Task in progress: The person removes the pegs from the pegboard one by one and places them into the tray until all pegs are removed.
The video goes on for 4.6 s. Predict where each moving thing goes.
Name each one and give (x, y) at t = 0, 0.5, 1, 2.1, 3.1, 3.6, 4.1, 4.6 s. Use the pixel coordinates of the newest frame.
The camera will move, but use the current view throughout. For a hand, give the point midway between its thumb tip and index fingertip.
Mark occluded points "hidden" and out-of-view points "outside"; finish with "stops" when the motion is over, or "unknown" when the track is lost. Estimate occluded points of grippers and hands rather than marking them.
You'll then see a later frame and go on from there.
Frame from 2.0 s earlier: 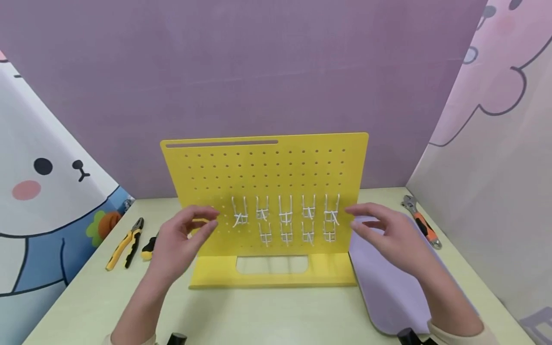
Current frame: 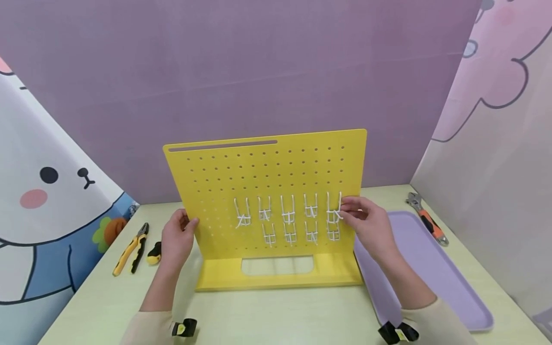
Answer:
white wire peg hook: (334, 210) (334, 211) (334, 212) (366, 223) (369, 241) (365, 251) (364, 255) (362, 255)
right hand: (339, 208) (338, 210) (338, 210) (369, 221) (372, 242) (368, 251) (367, 253) (374, 243)

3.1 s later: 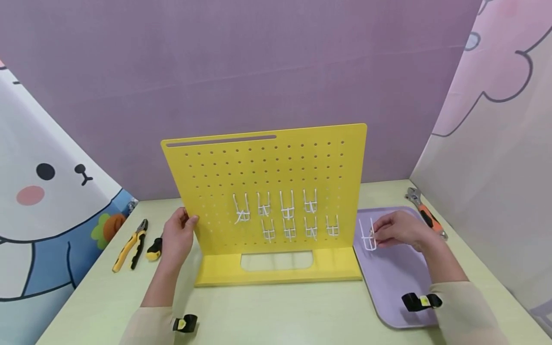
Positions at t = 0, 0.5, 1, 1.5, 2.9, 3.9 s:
white wire peg hook: (368, 237) (364, 247) stops
right hand: (372, 237) (368, 247) (367, 248) (374, 238) (320, 204) (310, 204)

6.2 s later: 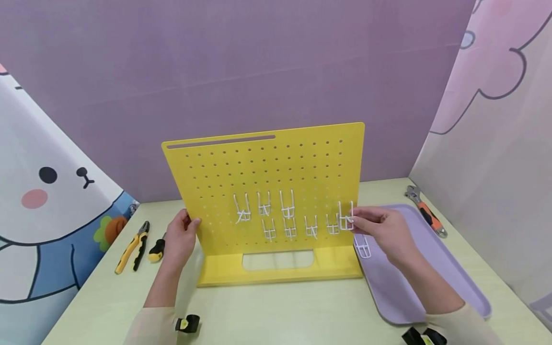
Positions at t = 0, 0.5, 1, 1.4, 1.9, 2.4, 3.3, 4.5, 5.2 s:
white wire peg hook: (346, 218) (370, 219) (377, 226) (377, 240) (376, 244) stops
right hand: (350, 217) (373, 218) (379, 226) (379, 238) (378, 244) (383, 240) (361, 201) (294, 208) (288, 208)

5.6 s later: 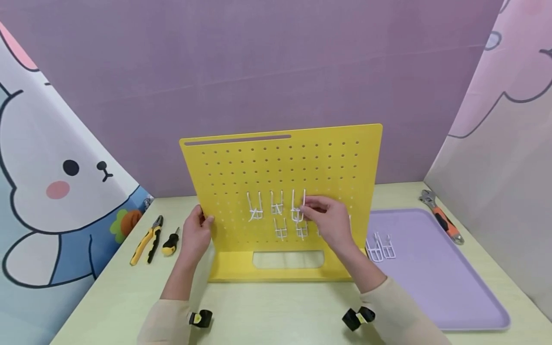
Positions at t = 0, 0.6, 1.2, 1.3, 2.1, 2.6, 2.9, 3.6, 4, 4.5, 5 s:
white wire peg hook: (298, 209) (300, 208) (323, 214) (329, 215) (374, 226) (394, 228) (398, 231) (400, 246) stops
right hand: (299, 205) (301, 204) (325, 209) (332, 211) (378, 222) (398, 223) (401, 226) (403, 241) (403, 241) (410, 220) (384, 194)

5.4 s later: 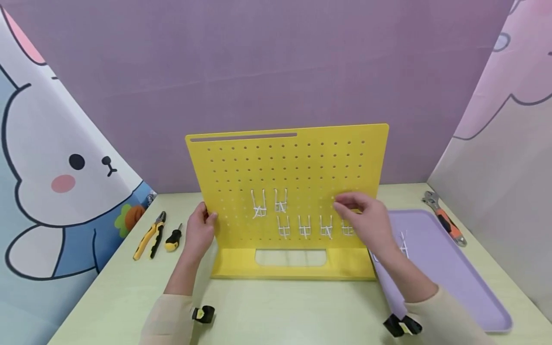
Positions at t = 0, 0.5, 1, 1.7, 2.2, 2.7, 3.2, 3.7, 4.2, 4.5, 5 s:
white wire peg hook: (281, 203) (281, 203) (281, 203) (281, 204) (282, 205) (312, 215) (354, 225) (390, 228) (414, 231) (420, 236) (418, 246)
right hand: (334, 202) (291, 210) (284, 207) (281, 203) (282, 203) (314, 211) (358, 221) (392, 225) (415, 230) (422, 235) (421, 244)

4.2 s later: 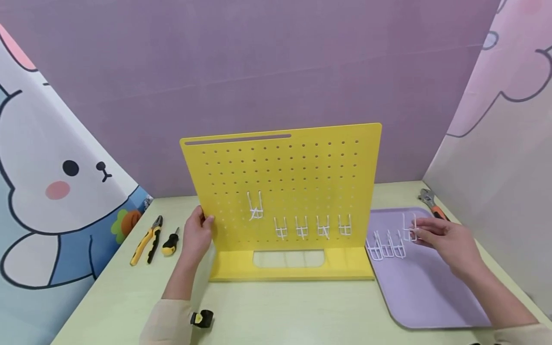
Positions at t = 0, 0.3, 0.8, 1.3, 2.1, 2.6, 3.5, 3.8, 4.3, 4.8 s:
white wire peg hook: (410, 229) (416, 234) (415, 244) (411, 246) stops
right hand: (411, 228) (418, 233) (418, 242) (414, 244) (416, 199) (366, 198) (272, 215) (261, 213) (253, 209) (254, 211)

